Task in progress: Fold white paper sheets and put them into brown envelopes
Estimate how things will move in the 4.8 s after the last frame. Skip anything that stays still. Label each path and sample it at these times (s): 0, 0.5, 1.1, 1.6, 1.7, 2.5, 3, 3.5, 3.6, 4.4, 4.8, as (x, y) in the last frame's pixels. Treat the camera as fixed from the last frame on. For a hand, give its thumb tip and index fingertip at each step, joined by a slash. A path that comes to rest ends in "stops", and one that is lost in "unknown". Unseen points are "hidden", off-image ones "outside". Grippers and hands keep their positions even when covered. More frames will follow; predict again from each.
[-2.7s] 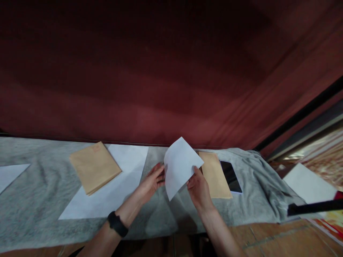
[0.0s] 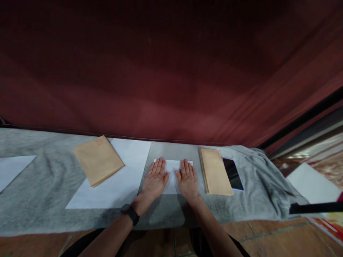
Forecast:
left hand: (166, 174)/(165, 162) (165, 175)/(159, 162) (172, 194)/(173, 179) (176, 202)/(177, 185) (178, 202)/(178, 184) (176, 188)/(178, 174) (171, 175)/(169, 162) (169, 173)/(164, 161) (167, 172)/(165, 162) (167, 179)/(166, 165) (165, 177)/(162, 164)
right hand: (178, 172)/(182, 162) (183, 176)/(189, 165) (174, 185)/(176, 172) (182, 181)/(184, 171) (181, 178)/(181, 170) (176, 173)/(175, 164) (179, 173)/(183, 162) (182, 175)/(190, 164) (179, 178)/(184, 165) (179, 186)/(182, 171) (182, 187)/(186, 173)

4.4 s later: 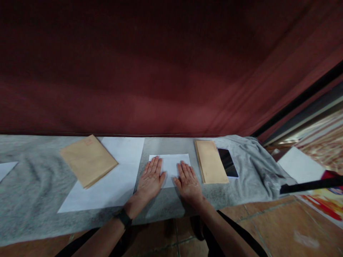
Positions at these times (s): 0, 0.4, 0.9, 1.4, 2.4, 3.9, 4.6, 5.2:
white paper sheet: (169, 171) (169, 170) (170, 171) (170, 170) (169, 171) (175, 154) (167, 174) (168, 176)
left hand: (163, 173)/(161, 160) (161, 173)/(157, 160) (158, 172)/(152, 160) (170, 188)/(171, 172) (169, 177)/(172, 163) (154, 155)/(151, 145) (173, 175)/(178, 169) (168, 171)/(170, 160)
right hand: (176, 179)/(178, 165) (178, 180)/(182, 166) (181, 183)/(187, 168) (172, 197)/(176, 179) (172, 173)/(172, 163) (193, 153)/(190, 155) (169, 197)/(161, 192) (173, 176)/(174, 164)

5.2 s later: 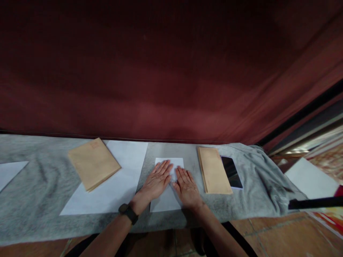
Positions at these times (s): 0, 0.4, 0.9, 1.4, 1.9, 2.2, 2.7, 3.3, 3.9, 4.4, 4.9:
white paper sheet: (169, 183) (169, 183) (169, 182) (170, 183) (169, 183) (169, 183) (170, 182) (170, 182) (171, 174) stops
left hand: (170, 177)/(172, 166) (163, 170)/(160, 159) (172, 180)/(174, 168) (165, 175)/(164, 163) (159, 175)/(158, 163) (170, 196)/(173, 180) (166, 208)/(165, 185) (156, 210)/(165, 194) (157, 186)/(160, 186) (157, 179)/(158, 178) (159, 184)/(158, 187)
right hand: (175, 183)/(176, 170) (181, 174)/(182, 163) (173, 173)/(173, 163) (178, 171)/(181, 160) (184, 174)/(185, 164) (174, 191)/(173, 178) (181, 197)/(182, 182) (191, 194)/(183, 183) (188, 190)/(182, 184) (186, 180)/(184, 182) (184, 179)/(181, 180)

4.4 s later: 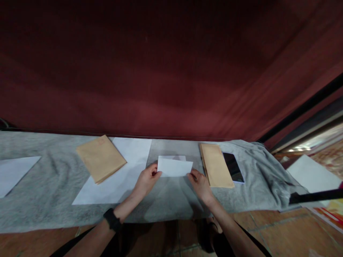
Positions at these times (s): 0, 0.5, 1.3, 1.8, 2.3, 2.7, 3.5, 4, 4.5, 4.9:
left hand: (161, 173)/(162, 172) (164, 177)/(162, 181) (161, 168)/(158, 175) (160, 164)/(159, 170) (160, 164)/(158, 168) (159, 165)/(157, 165) (172, 174)/(169, 162) (168, 173)/(163, 161) (168, 170)/(165, 158) (184, 171)/(187, 165)
right hand: (189, 174)/(187, 176) (187, 173)/(184, 175) (187, 171)/(188, 175) (186, 167)/(187, 169) (181, 168)/(180, 161) (173, 173)/(174, 162) (179, 170)/(180, 159) (183, 169)/(185, 159) (177, 181)/(179, 167) (172, 187)/(172, 174)

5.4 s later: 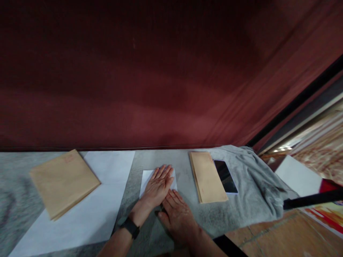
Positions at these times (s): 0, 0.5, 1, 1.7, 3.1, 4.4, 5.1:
white paper sheet: (159, 183) (159, 182) (159, 182) (162, 192) (160, 187) (159, 189) (160, 191)
left hand: (171, 180)/(173, 170) (157, 187)/(156, 173) (154, 200)/(160, 189) (150, 179)/(150, 182) (163, 186)/(163, 175) (158, 196)/(153, 180) (173, 233)/(173, 206)
right hand: (159, 213)/(160, 195) (172, 193)/(174, 178) (171, 197)/(169, 182) (178, 177)/(176, 182) (161, 193)/(160, 179) (175, 190)/(176, 176) (159, 199)/(153, 190)

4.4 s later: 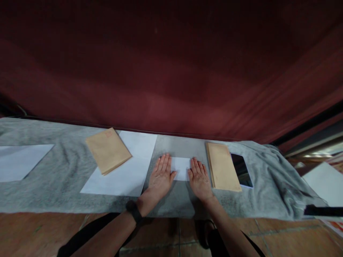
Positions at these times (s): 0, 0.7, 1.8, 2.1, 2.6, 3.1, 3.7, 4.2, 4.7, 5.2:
white paper sheet: (176, 168) (177, 170) (177, 168) (178, 168) (178, 167) (178, 167) (179, 167) (178, 168) (184, 151) (177, 171)
left hand: (175, 173)/(171, 160) (187, 203)/(188, 184) (167, 173)/(173, 174) (174, 174)/(178, 165) (189, 174)/(195, 170) (189, 171)/(194, 162) (182, 166)/(185, 157) (169, 161)/(172, 158) (170, 158)/(173, 159) (169, 181)/(173, 183)
right hand: (190, 172)/(191, 161) (177, 176)/(171, 168) (174, 176)/(169, 168) (175, 188)/(169, 178) (184, 189)/(179, 196) (185, 192)/(181, 198) (190, 176)/(187, 176) (193, 166)/(189, 159) (198, 161)/(190, 154) (195, 176)/(186, 175)

